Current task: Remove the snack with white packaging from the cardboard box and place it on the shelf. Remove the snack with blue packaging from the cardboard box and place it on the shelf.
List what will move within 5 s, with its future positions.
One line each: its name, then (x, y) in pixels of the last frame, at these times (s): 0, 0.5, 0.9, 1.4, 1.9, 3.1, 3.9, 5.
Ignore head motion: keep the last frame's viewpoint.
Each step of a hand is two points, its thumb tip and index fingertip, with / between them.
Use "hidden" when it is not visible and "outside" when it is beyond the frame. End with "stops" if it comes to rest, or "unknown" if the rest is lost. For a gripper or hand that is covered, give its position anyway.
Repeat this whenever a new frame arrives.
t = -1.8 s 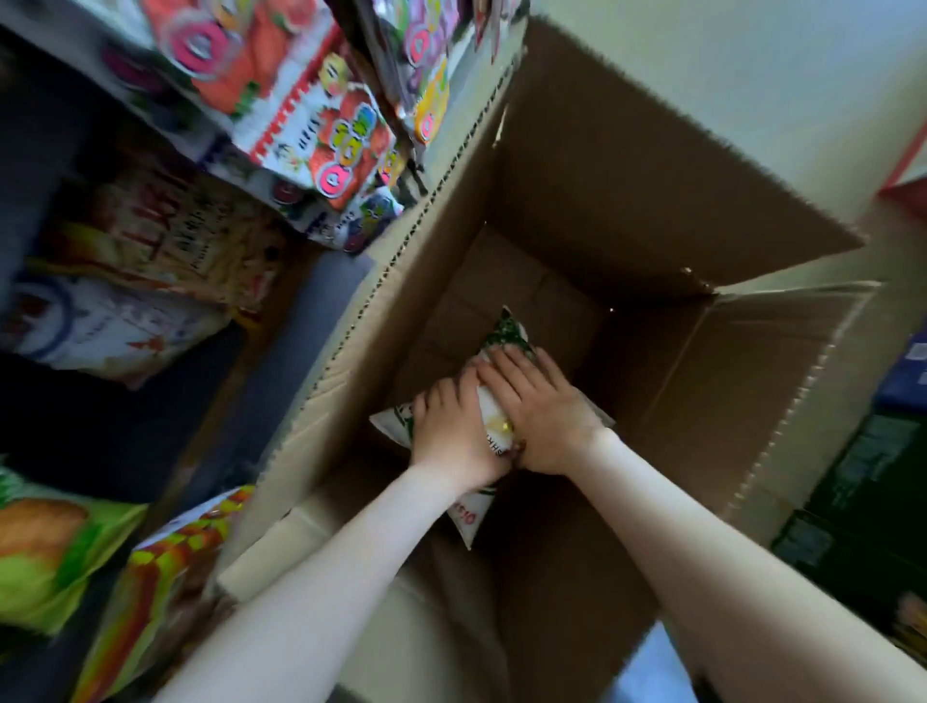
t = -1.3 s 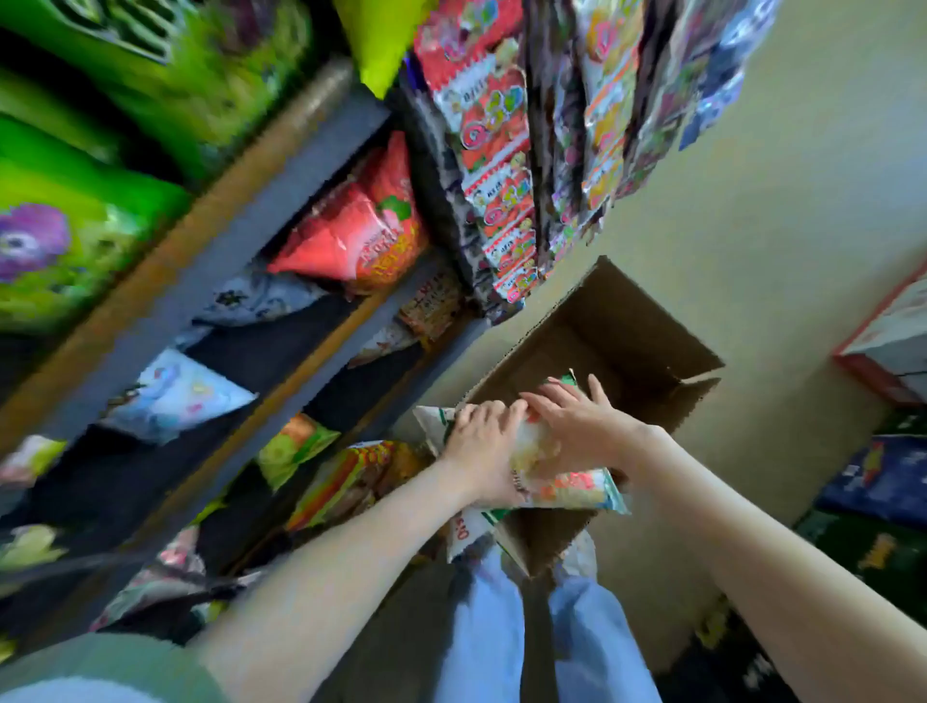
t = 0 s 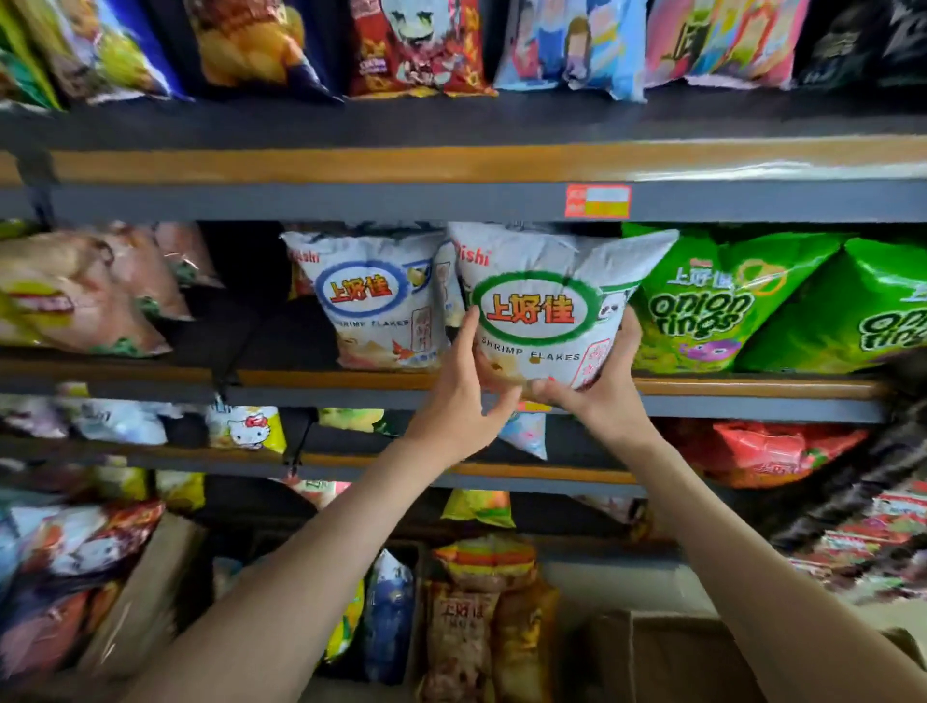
white shrimp flakes bag with green oval: (543, 309) (522, 282) (530, 258) (516, 292) stops
left hand: (519, 385)/(480, 302) (496, 348)/(484, 285) (499, 336)/(513, 273) (393, 430)/(387, 385) outside outside outside outside
right hand: (541, 387)/(605, 307) (525, 331)/(588, 273) (549, 292)/(585, 248) (443, 407)/(448, 380) (88, 507)/(119, 468) outside outside (458, 38)/outside

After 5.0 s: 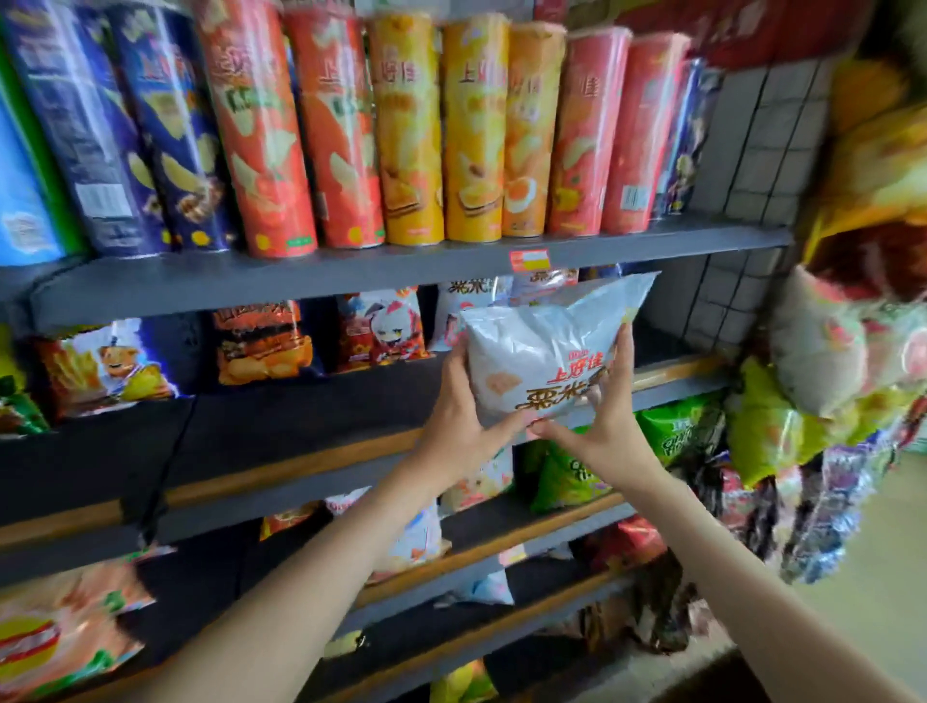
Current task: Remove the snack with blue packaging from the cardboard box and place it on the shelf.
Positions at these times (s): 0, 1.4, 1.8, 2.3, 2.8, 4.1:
light blue corn sticks bag: (550, 351) (486, 323) (479, 308) stops
light blue corn sticks bag: outside outside outside outside outside (260, 656)
left hand: (535, 414)/(474, 337) (472, 373)/(473, 318) (201, 661)/(187, 598) unknown
right hand: (534, 420)/(622, 323) (508, 356)/(516, 290) (250, 596)/(238, 542) outside outside outside/(250, 667)

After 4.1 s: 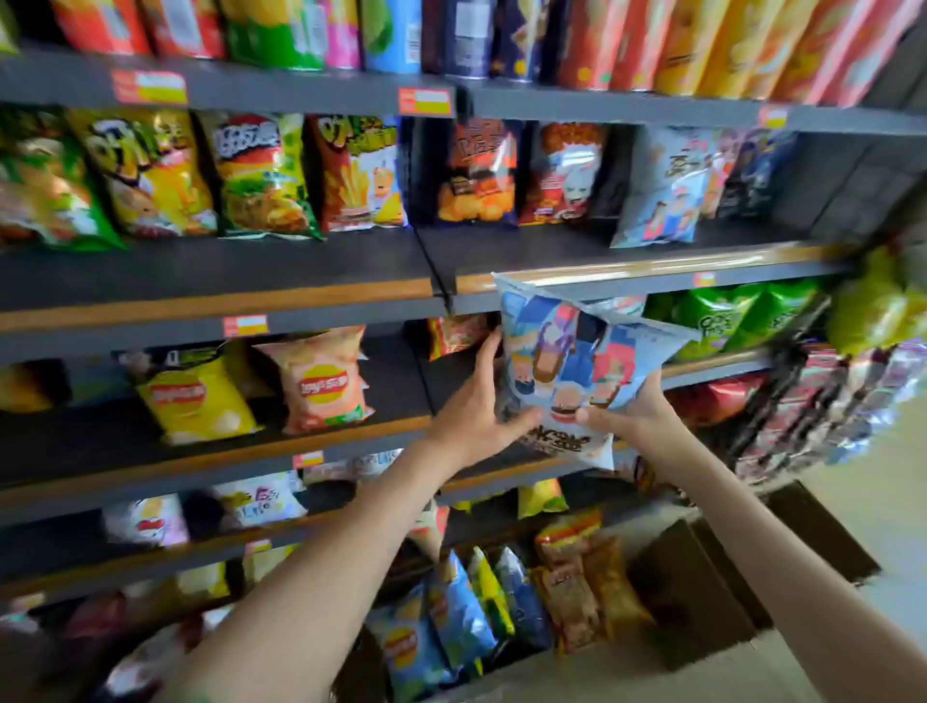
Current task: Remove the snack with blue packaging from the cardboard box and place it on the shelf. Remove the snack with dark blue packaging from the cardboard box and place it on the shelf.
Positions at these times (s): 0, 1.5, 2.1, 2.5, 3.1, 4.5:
light blue corn sticks bag: (579, 370) (766, 214) (711, 200) (698, 195) (715, 190) hidden
left hand: (546, 408)/(500, 327) (768, 220)/(799, 198) (716, 238)/(679, 198) (715, 204)/(666, 179) (704, 226)/(670, 191) outside
right hand: (578, 420)/(609, 358) (746, 245)/(782, 182) (733, 244)/(738, 195) (719, 217)/(706, 192) (725, 231)/(755, 194) outside/(261, 693)

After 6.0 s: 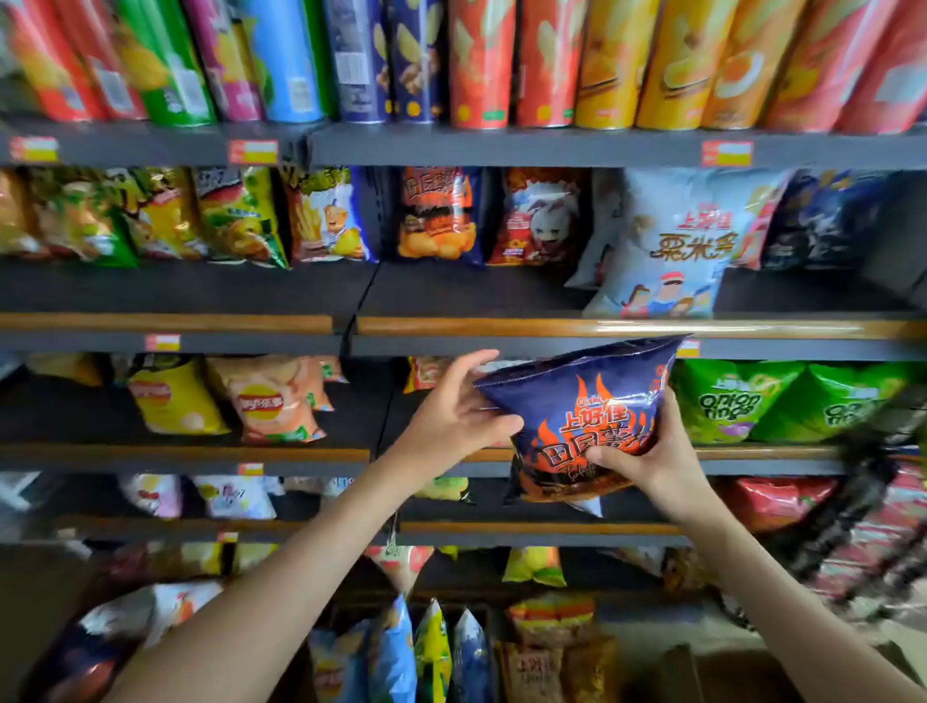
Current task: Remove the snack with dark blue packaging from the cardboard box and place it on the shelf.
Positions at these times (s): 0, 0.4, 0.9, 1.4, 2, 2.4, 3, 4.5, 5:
dark blue chips bag with flame print: (582, 420) (811, 346) (915, 305) (879, 264) (851, 271) (800, 323) (556, 290) (468, 241) (466, 225)
left hand: (521, 436)/(506, 366) (768, 366)/(737, 267) (897, 321)/(856, 250) (912, 281)/(876, 219) (868, 294)/(851, 220) (775, 344)/(784, 263) (552, 378)/(504, 283) (407, 281)/(403, 230) (141, 497)/(151, 460)
right hand: (580, 460)/(621, 385) (797, 367)/(914, 316) (861, 334)/outside (901, 296)/outside (882, 298)/outside (806, 351)/outside (548, 362)/(634, 271) (434, 289)/(442, 232) (228, 455)/(221, 422)

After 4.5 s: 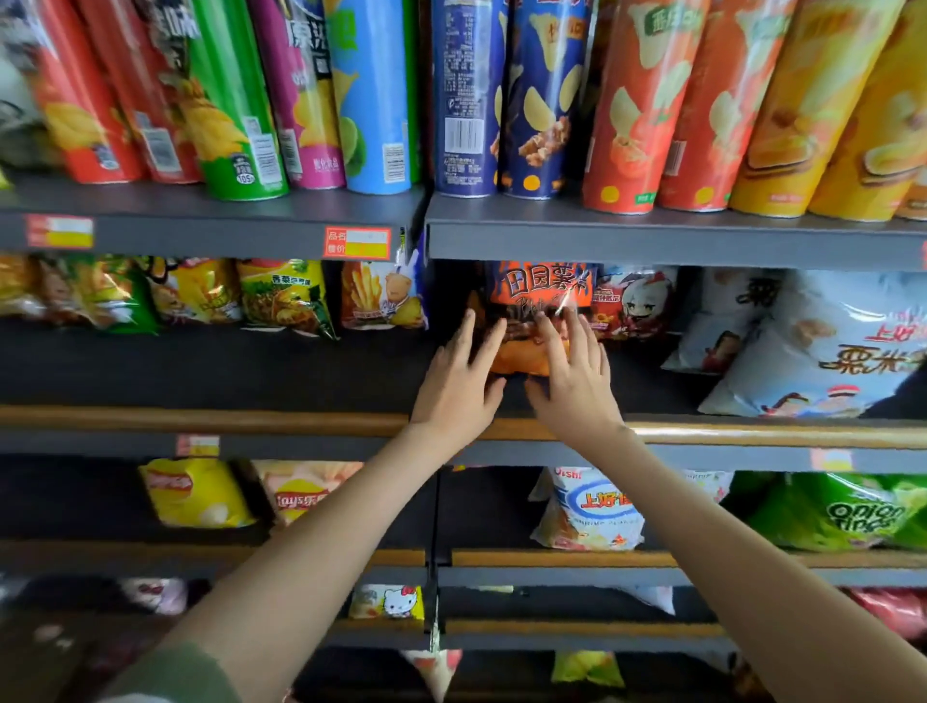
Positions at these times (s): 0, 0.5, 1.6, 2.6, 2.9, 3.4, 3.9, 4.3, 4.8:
dark blue chips bag with flame print: (539, 312) (538, 293) (538, 293) (538, 293) (538, 293) (538, 293) (538, 293) (538, 293) hidden
dark blue chips bag with flame print: hidden hidden outside outside outside (97, 672) (609, 590) (619, 391) (571, 345)
left hand: (502, 378)/(499, 317) (164, 687)/(179, 625) outside outside outside (100, 693)/(57, 595) (530, 661)/(459, 516) (533, 467)/(512, 370) (526, 391)/(493, 304)
right hand: (531, 385)/(543, 319) (282, 618)/(270, 565) outside outside outside outside/(228, 549) (593, 624)/(678, 558) (587, 448)/(645, 389) (587, 388)/(624, 318)

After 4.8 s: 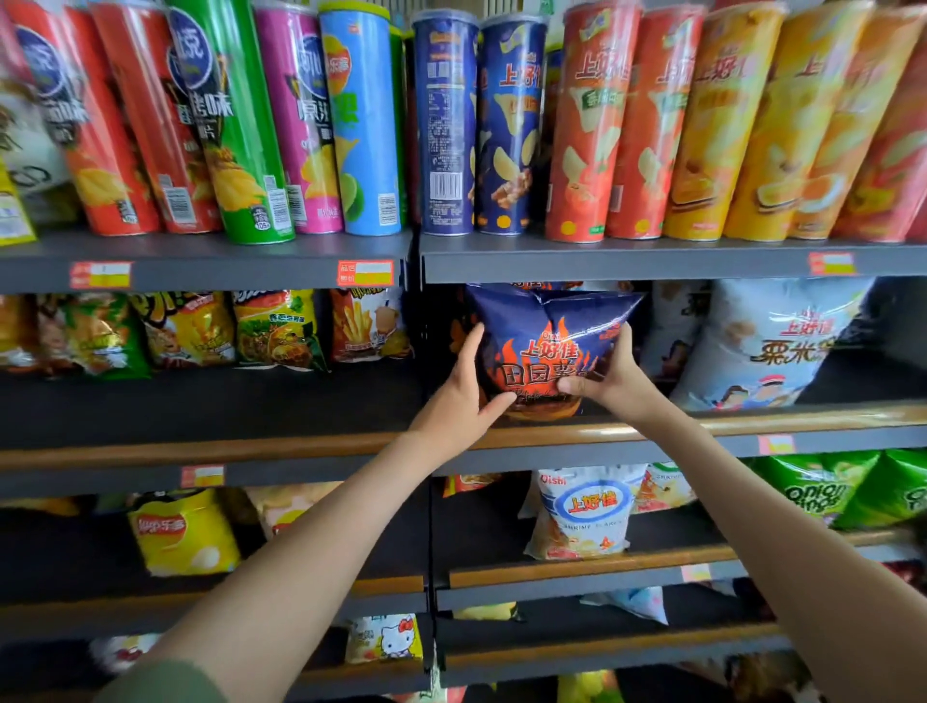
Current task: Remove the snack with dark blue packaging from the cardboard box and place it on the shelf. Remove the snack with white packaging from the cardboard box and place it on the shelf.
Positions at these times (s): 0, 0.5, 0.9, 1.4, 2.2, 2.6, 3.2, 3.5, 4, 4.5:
dark blue chips bag with flame print: (547, 352) (538, 352) (544, 349) (520, 344) stops
white and red snack bag with gold edge: hidden hidden hidden hidden outside outside outside (434, 621) (640, 473) (717, 376)
left hand: (512, 396)/(478, 322) (515, 369)/(475, 302) (490, 408)/(455, 352) (426, 499)/(404, 440) outside outside outside/(111, 684) (347, 698)/(329, 625) (608, 558)/(562, 465) (568, 430)/(593, 363)
right hand: (564, 391)/(590, 329) (553, 349)/(558, 321) (536, 392)/(589, 328) (514, 432)/(558, 377) outside outside outside/(226, 649) (375, 671)/(415, 580) (645, 542)/(729, 470) (667, 415)/(816, 379)

